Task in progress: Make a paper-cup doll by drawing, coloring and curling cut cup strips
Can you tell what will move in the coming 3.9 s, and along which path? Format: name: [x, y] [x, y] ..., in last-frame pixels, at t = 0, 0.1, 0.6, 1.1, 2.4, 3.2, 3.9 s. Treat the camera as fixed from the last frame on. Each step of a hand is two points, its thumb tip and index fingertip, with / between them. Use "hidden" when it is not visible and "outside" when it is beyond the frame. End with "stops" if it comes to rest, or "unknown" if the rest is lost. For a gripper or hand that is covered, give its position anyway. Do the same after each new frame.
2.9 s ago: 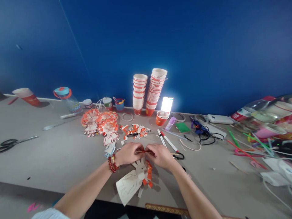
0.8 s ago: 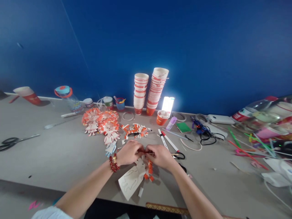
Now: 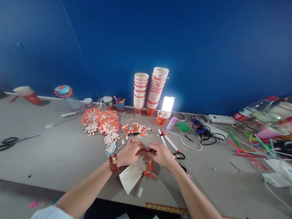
cut paper-cup doll with orange curls: [139, 168] [139, 168] [138, 168] [138, 167] [146, 180] [140, 175] [140, 173]
left hand: [146, 152]/[144, 154] [146, 151]/[145, 154] [144, 153]/[145, 154] [142, 153]/[143, 155] [140, 157]/[140, 150] [145, 149]/[150, 143] [147, 148]/[146, 151]
right hand: [150, 153]/[151, 156] [150, 153]/[151, 156] [150, 155]/[150, 155] [149, 156]/[149, 157] [156, 150]/[155, 152] [150, 148]/[149, 149] [150, 147]/[148, 150]

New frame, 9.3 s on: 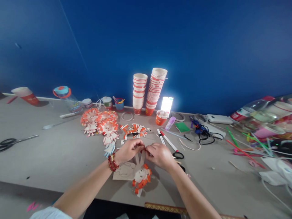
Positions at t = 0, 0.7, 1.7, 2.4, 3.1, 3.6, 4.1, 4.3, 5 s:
cut paper-cup doll with orange curls: [136, 173] [136, 173] [137, 171] [137, 169] [138, 168] [138, 167] stops

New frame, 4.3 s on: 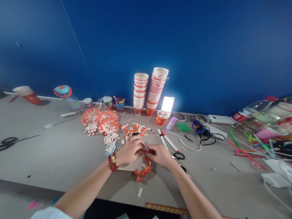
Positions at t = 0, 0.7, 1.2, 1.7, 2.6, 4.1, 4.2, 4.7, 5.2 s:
thin wooden curling stick: [146, 151] [146, 153] [147, 153] [147, 152] [146, 146] stops
left hand: [143, 151]/[145, 154] [144, 153]/[145, 155] [144, 155]/[144, 157] [143, 154]/[145, 151] [143, 149]/[147, 139] [144, 144]/[141, 151] [144, 144]/[141, 151] [143, 146]/[143, 149] [144, 147]/[144, 150]
right hand: [148, 154]/[149, 157] [148, 155]/[149, 157] [149, 159]/[150, 158] [149, 155]/[148, 156] [153, 148]/[148, 149] [150, 148]/[147, 152] [150, 148]/[147, 152] [148, 149]/[146, 150] [147, 148]/[147, 151]

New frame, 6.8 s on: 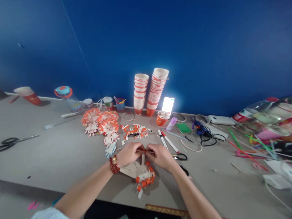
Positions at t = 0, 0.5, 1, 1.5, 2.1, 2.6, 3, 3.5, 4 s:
cut paper-cup doll with orange curls: [140, 172] [139, 170] [139, 169] [139, 168] [139, 167] [140, 167] stops

